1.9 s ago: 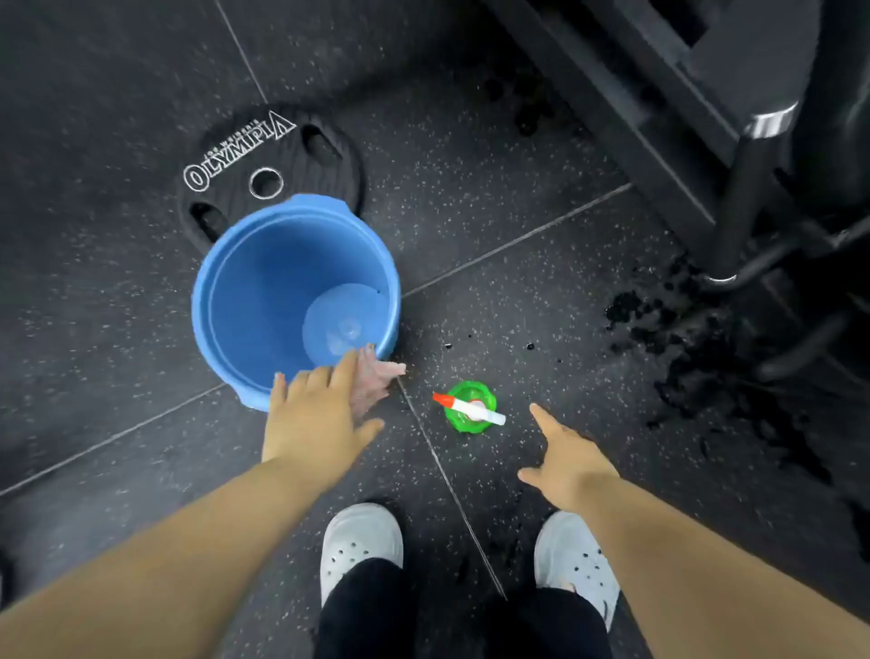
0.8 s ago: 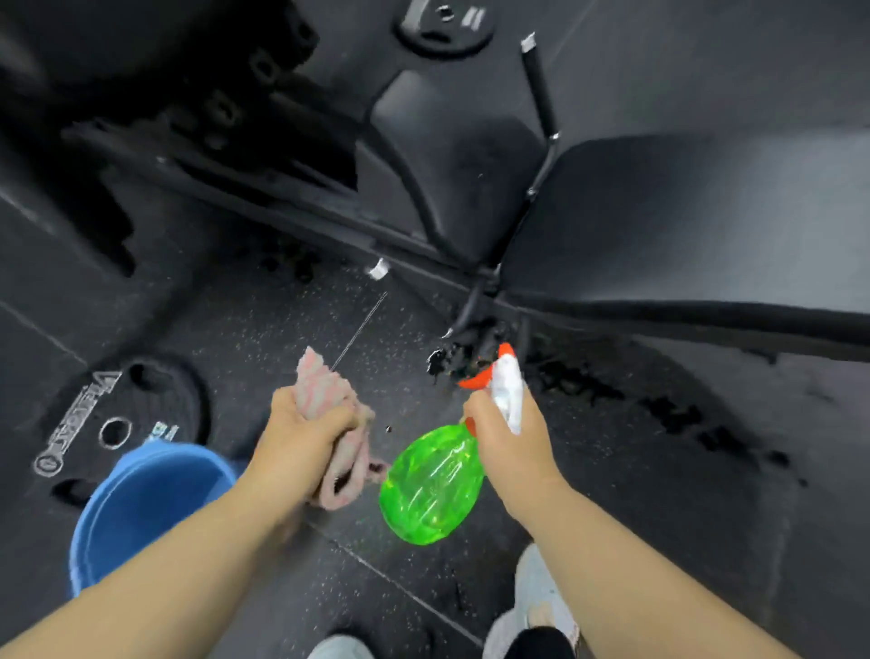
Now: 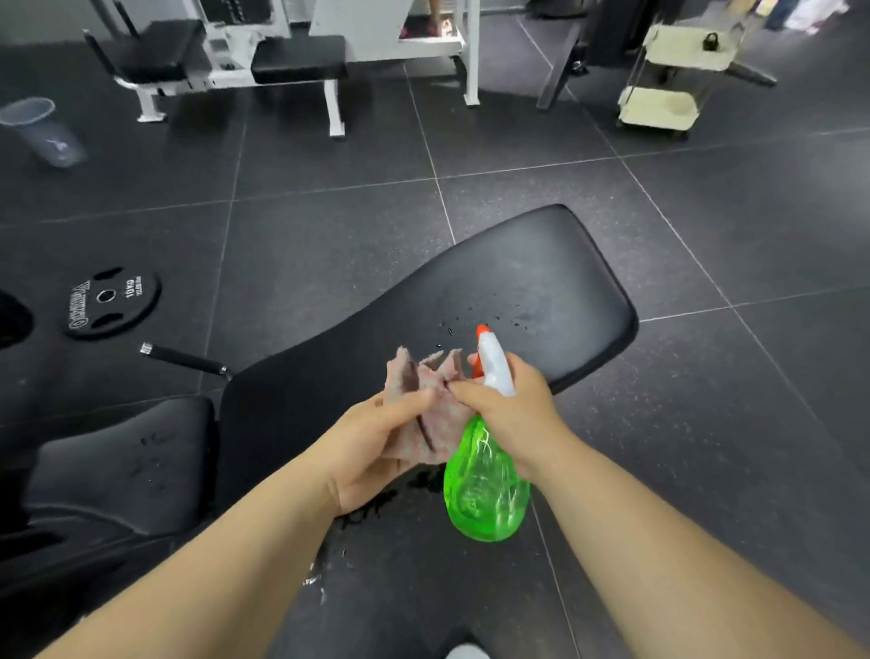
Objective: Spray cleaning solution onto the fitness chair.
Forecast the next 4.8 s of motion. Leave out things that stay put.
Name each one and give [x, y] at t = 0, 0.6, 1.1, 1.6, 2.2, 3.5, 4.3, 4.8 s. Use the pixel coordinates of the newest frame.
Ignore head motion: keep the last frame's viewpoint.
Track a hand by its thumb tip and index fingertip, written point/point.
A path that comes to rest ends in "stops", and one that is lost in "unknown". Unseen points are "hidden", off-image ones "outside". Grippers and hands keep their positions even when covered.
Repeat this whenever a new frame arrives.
green spray bottle: [487, 469] [558, 410] [474, 361] [413, 371] [387, 382] [255, 467] [193, 627] outside
pink cloth: [428, 404] [396, 344] [347, 347] [292, 380] [282, 422] [170, 504] outside outside
left hand: [431, 384]/[455, 378] [381, 338]/[395, 326] [330, 346]/[346, 337] [274, 382]/[291, 373] [269, 431]/[282, 420] [156, 515]/[174, 498] outside outside
right hand: [446, 384]/[461, 366] [534, 327]/[538, 324] [455, 295]/[452, 302] [403, 310]/[402, 314] [365, 334]/[367, 338] [243, 426]/[244, 430] [167, 627]/[176, 607] outside

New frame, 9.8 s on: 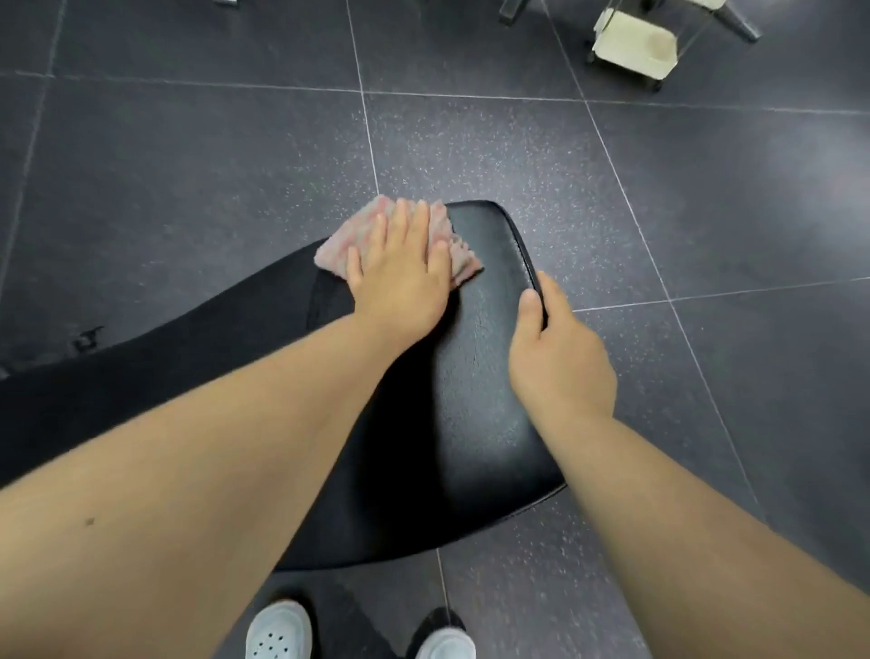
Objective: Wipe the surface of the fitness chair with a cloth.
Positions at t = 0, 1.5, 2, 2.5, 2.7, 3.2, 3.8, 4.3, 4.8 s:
pink cloth: [397, 245] [342, 253] [311, 307] [332, 405] [450, 509] [408, 475] [231, 508] [194, 530] [202, 491]
left hand: [435, 241]/[430, 198] [377, 233]/[361, 215] [344, 286]/[323, 259] [363, 386]/[326, 359] [492, 524]/[463, 449] [438, 473]/[410, 406] [256, 512]/[247, 454] [223, 543]/[214, 483] [184, 487]/[176, 437]
right hand: [534, 291]/[539, 267] [528, 297]/[543, 259] [532, 294]/[544, 258] [526, 321]/[521, 259] [528, 323]/[521, 260] [514, 326]/[497, 269] [368, 362]/[355, 341] [285, 402]/[272, 371] [204, 439]/[208, 389]

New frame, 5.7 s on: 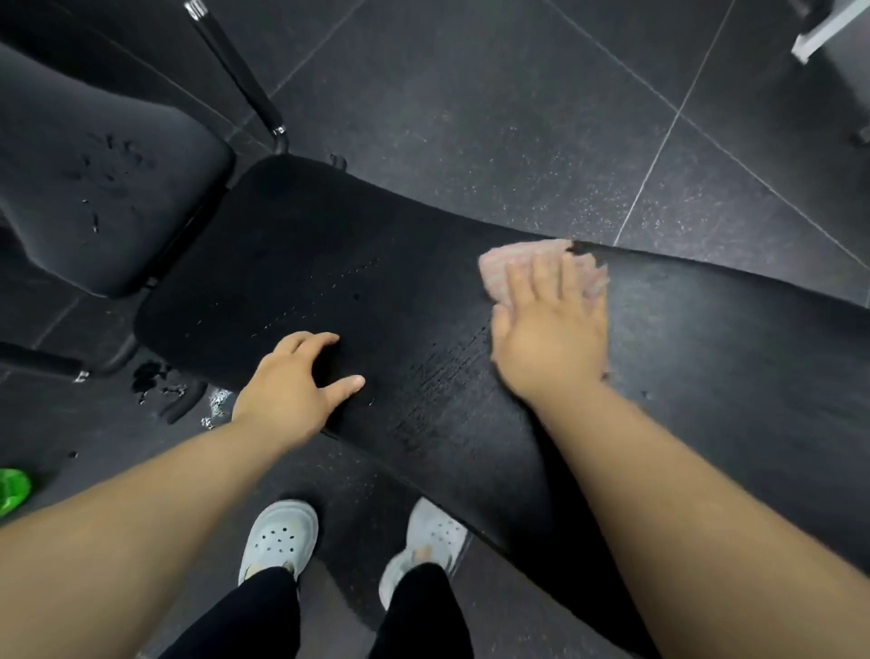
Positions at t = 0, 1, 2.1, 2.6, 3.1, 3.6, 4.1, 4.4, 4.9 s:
pink cloth: [544, 276] [444, 238] [391, 239] [380, 204] [343, 236] [377, 376] [447, 374] [334, 275] [399, 240]
left hand: [361, 371]/[336, 332] [282, 383]/[231, 362] [234, 367]/[230, 343] [222, 351]/[220, 335] [192, 369]/[214, 343] [405, 387]/[395, 353] [484, 397]/[465, 335] [364, 254]/[334, 240] [438, 222]/[411, 213]
right hand: [504, 312]/[515, 268] [440, 266]/[431, 243] [378, 298]/[379, 239] [379, 221]/[375, 205] [332, 262]/[330, 251] [392, 214]/[390, 200] [417, 214]/[389, 201] [510, 231]/[482, 226] [545, 239]/[519, 246]

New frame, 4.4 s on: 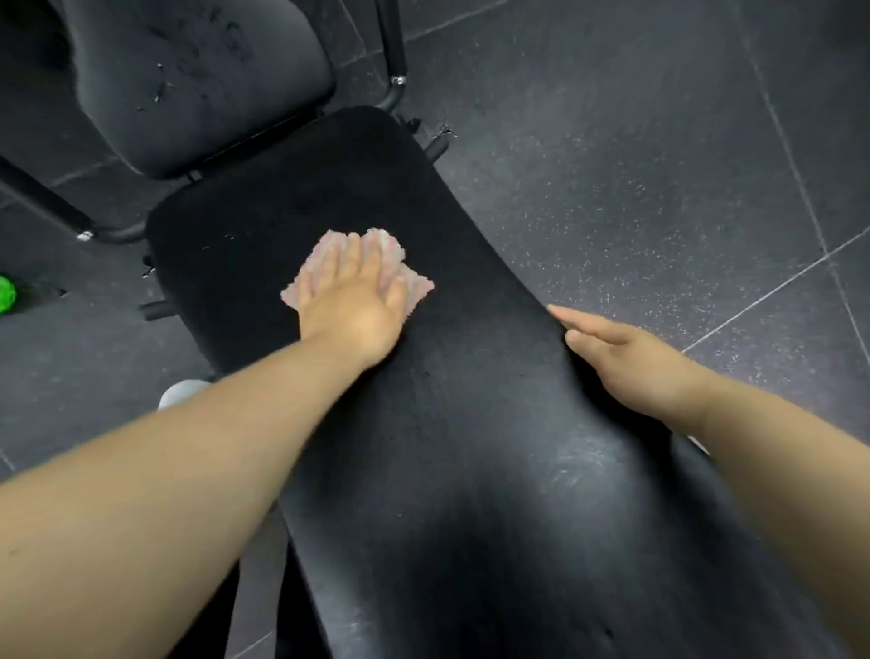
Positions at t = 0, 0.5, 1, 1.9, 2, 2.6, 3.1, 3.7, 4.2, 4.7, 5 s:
pink cloth: [356, 276] [443, 275] [411, 274] [247, 295] [294, 312] [322, 376] [270, 318] [262, 292] [241, 272] [223, 288] [197, 200]
left hand: [397, 272]/[378, 236] [494, 279]/[472, 250] [453, 273]/[427, 234] [278, 286]/[254, 261] [320, 315]/[300, 276] [353, 387]/[344, 325] [291, 319]/[291, 285] [297, 303]/[304, 268] [257, 286]/[267, 238] [253, 297]/[242, 248] [223, 189]/[208, 190]
right hand: [566, 334]/[539, 308] [600, 363]/[566, 357] [576, 318]/[569, 344] [462, 315]/[456, 273] [461, 317]/[454, 272] [443, 315]/[444, 266] [379, 293]/[380, 252] [349, 243]/[348, 212] [342, 226]/[343, 198] [342, 226]/[343, 196] [395, 201]/[395, 169]

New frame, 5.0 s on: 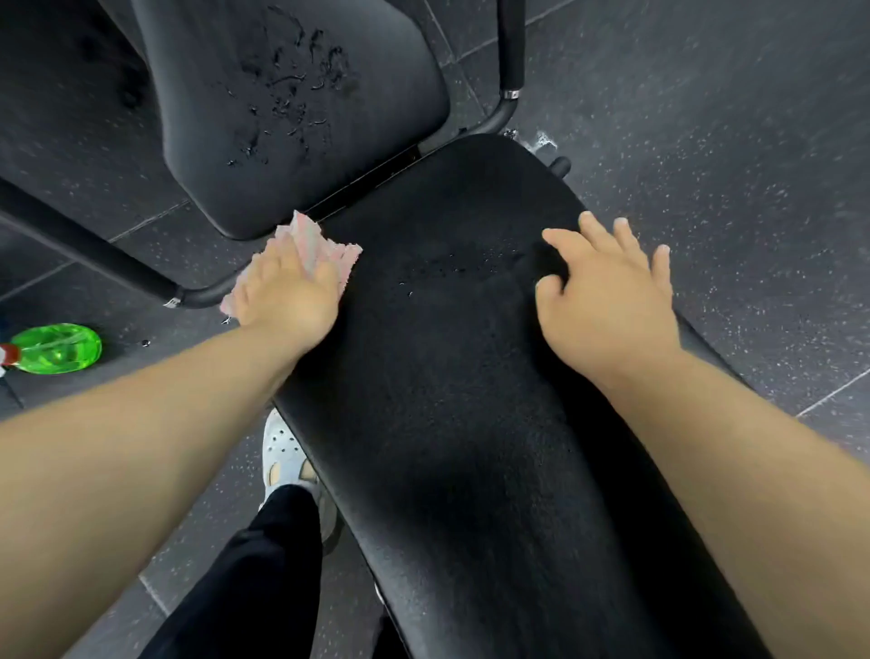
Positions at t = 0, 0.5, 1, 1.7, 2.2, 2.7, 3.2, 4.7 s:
pink cloth: [294, 265] [369, 238] [367, 213] [558, 260] [511, 187] [484, 186] [326, 253] [487, 255]
left hand: [325, 252]/[303, 249] [400, 233]/[358, 200] [397, 193]/[364, 208] [597, 273]/[597, 202] [379, 254]/[387, 206] [315, 272]/[330, 231] [219, 326]/[238, 291] [271, 346]/[274, 294]
right hand: [557, 273]/[548, 225] [564, 258]/[550, 215] [564, 258]/[552, 214] [677, 201]/[640, 186] [528, 169]/[528, 142] [478, 194]/[487, 164] [313, 261]/[313, 227] [478, 273]/[480, 237]

